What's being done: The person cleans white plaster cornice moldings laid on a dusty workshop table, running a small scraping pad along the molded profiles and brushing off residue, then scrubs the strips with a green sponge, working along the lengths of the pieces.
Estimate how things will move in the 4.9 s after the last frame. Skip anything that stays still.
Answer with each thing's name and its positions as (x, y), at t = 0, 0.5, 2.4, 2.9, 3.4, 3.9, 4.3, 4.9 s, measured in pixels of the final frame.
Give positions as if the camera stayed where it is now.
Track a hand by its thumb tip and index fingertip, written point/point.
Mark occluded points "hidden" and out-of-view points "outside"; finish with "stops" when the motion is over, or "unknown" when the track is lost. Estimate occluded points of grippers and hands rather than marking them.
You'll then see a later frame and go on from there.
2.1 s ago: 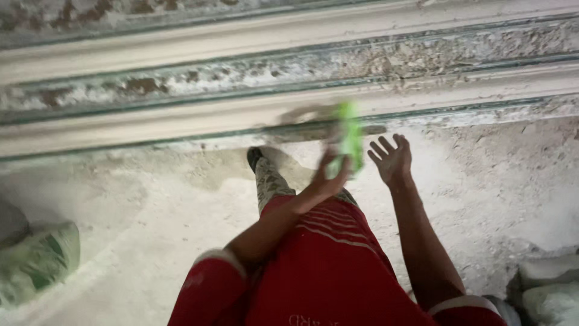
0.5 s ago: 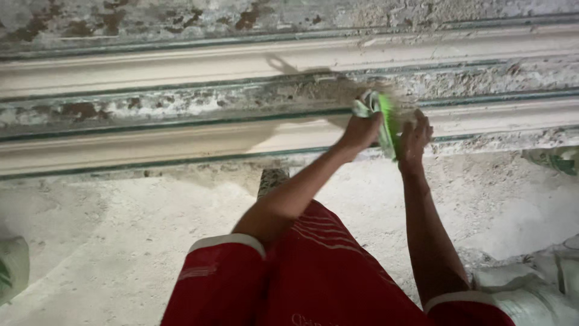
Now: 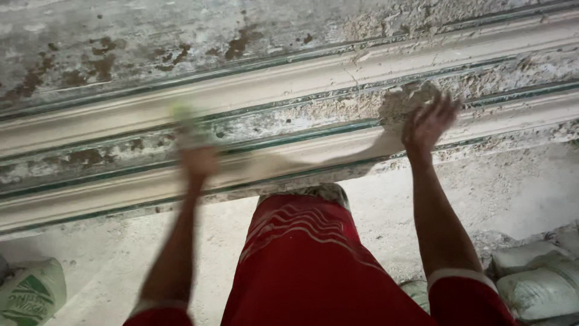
green scrub brush: (188, 127) (303, 82) outside outside outside outside outside (389, 19)
left hand: (212, 137)/(191, 116) (297, 104)/(291, 84) outside outside outside outside outside (392, 15)/outside
right hand: (421, 97)/(441, 81) (421, 102)/(441, 87) (394, 110)/(410, 92) (515, 62)/(552, 41) (507, 61)/(539, 42) (496, 68)/(551, 38) (493, 72)/(536, 47) (491, 72)/(537, 44)

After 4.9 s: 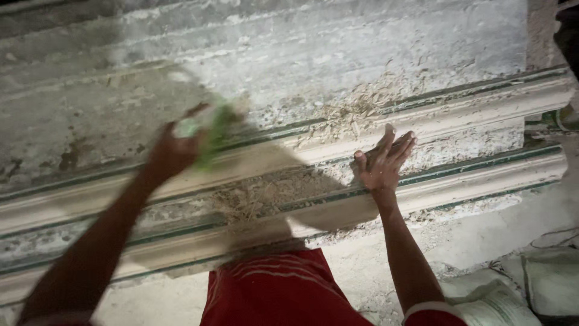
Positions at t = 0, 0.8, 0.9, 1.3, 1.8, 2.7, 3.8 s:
green scrub brush: (210, 132) (156, 164) (175, 174) (355, 145) (171, 212) (281, 208) hidden
left hand: (212, 130)/(218, 104) (158, 163)/(153, 140) (179, 179)/(172, 154) (348, 149)/(352, 121) (180, 226)/(177, 201) (284, 219)/(294, 204) (293, 274)/(296, 260)
right hand: (356, 152)/(395, 128) (358, 149)/(400, 127) (359, 147)/(399, 126) (375, 159)/(408, 150) (385, 221)/(394, 215) (345, 258)/(351, 246) (358, 274)/(359, 255)

